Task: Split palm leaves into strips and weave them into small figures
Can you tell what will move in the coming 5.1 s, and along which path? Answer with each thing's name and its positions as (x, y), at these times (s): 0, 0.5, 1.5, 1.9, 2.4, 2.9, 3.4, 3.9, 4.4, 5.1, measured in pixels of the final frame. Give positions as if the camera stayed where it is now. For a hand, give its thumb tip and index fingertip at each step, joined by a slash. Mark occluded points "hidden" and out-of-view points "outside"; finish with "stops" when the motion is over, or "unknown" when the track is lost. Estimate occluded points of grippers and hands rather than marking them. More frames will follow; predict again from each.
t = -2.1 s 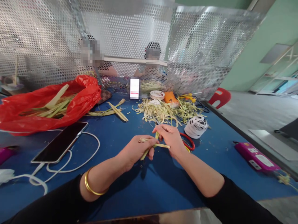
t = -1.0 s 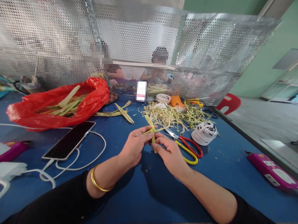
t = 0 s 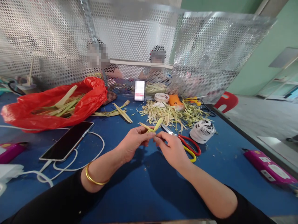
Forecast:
cross-shaped woven leaf figure: (153, 131) (154, 134) (152, 140) (155, 147) (158, 148) (160, 151) (156, 138) (154, 144) (156, 134) (153, 131)
left hand: (157, 134)/(156, 134) (159, 134)/(151, 143) (159, 141)/(162, 144) (161, 151)/(161, 155) (163, 145)/(154, 153) (162, 154)/(149, 156) (159, 136)/(160, 145) (162, 141)/(162, 148) (158, 135)/(161, 134) (157, 135)/(157, 130)
right hand: (155, 138)/(156, 145) (157, 140)/(160, 150) (157, 134)/(158, 138) (154, 138)/(152, 140) (157, 137)/(158, 141) (158, 139)/(159, 144) (163, 127)/(159, 129) (158, 134)/(160, 139) (174, 121)/(170, 122) (152, 141)/(156, 151)

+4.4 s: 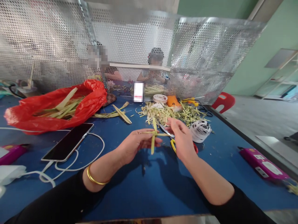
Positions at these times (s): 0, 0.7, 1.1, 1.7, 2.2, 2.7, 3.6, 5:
cross-shaped woven leaf figure: (155, 134) (152, 131) (150, 129) (153, 134) (154, 137) (150, 133) (151, 132) (151, 135)
left hand: (156, 135)/(159, 134) (155, 135)/(155, 130) (151, 131)/(153, 126) (156, 138)/(153, 137) (157, 138)/(156, 140) (150, 129)/(152, 135) (150, 130)/(156, 133) (153, 133)/(157, 133)
right hand: (172, 121)/(168, 122) (151, 140)/(154, 150) (158, 130)/(159, 136) (155, 140)/(159, 149) (156, 133)/(158, 137) (158, 129)/(156, 130) (158, 137)/(155, 141) (160, 131)/(156, 130)

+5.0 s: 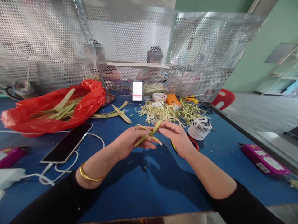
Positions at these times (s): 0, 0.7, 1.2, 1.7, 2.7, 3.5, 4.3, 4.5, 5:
cross-shaped woven leaf figure: (151, 134) (152, 147) (156, 146) (155, 146) (151, 131) (153, 131) (153, 133) (155, 135) (154, 138)
left hand: (153, 132)/(157, 131) (159, 152)/(156, 159) (162, 149)/(157, 157) (159, 138)/(156, 153) (154, 134)/(156, 134) (156, 132)/(155, 126) (151, 130)/(155, 133) (157, 135)/(157, 138) (157, 139)/(155, 145)
right hand: (160, 130)/(156, 129) (151, 141)/(148, 142) (155, 137)/(156, 141) (157, 132)/(155, 135) (153, 137)/(158, 146) (148, 143)/(148, 150) (158, 127)/(160, 132) (156, 131)/(159, 136) (155, 135)/(154, 131)

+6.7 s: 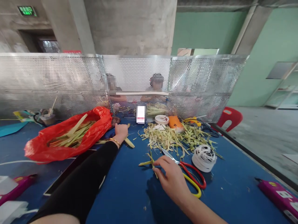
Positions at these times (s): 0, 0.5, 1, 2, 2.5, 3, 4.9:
narrow tapering palm leaf: (122, 130) (128, 105) (138, 140) (131, 150) (122, 145) (127, 169) (112, 144)
pale long palm leaf: (77, 125) (77, 125) (77, 125) (77, 125) (77, 125) (77, 125) (77, 100)
left hand: (130, 126)/(128, 124) (128, 103)/(128, 103) (137, 131)/(136, 132) (123, 137)/(124, 137) (109, 136)/(110, 139) (124, 137)/(122, 141) (82, 114)/(83, 109)
right hand: (156, 167)/(154, 167) (163, 157)/(160, 158) (159, 157)/(154, 158) (156, 162)/(161, 173) (167, 168)/(175, 180) (176, 135)/(180, 132) (142, 197)/(141, 196)

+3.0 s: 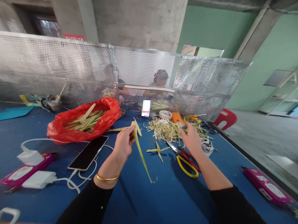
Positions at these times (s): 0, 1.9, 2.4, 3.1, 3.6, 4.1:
narrow tapering palm leaf: (140, 151) (127, 131) stops
pale long palm leaf: (87, 113) (91, 89) (164, 143) (133, 130) stops
wide yellowish palm leaf: hidden hidden hidden hidden (83, 113) (87, 102)
left hand: (136, 125)/(135, 128) (96, 102)/(98, 98) (160, 153)/(161, 146) (91, 122)/(92, 122) (90, 119)/(88, 122) (91, 103)/(90, 104)
right hand: (181, 128)/(184, 126) (151, 174)/(150, 174) (169, 142)/(165, 142) (160, 152)/(157, 154) (158, 155)/(155, 157) (156, 158)/(154, 159)

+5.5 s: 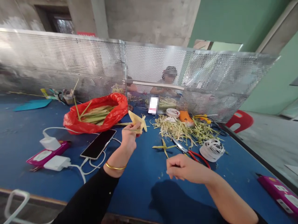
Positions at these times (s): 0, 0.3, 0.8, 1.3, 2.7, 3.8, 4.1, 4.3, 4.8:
wide yellowish palm leaf: (136, 122) (147, 127) (157, 137) (158, 135) (155, 135) (196, 130) (186, 134) (183, 139) (166, 139)
left hand: (143, 122)/(140, 126) (150, 127)/(147, 130) (156, 130)/(154, 135) (159, 131)/(158, 136) (154, 129)/(153, 138) (138, 117)/(138, 118) (136, 107)/(135, 109) (159, 117)/(162, 124) (155, 129)/(156, 134)
right hand: (166, 172)/(172, 182) (173, 116)/(174, 110) (157, 134)/(159, 138) (157, 136)/(159, 139) (159, 134)/(158, 138) (198, 127)/(197, 130) (189, 130)/(187, 133) (183, 136)/(183, 146) (175, 141)/(179, 148)

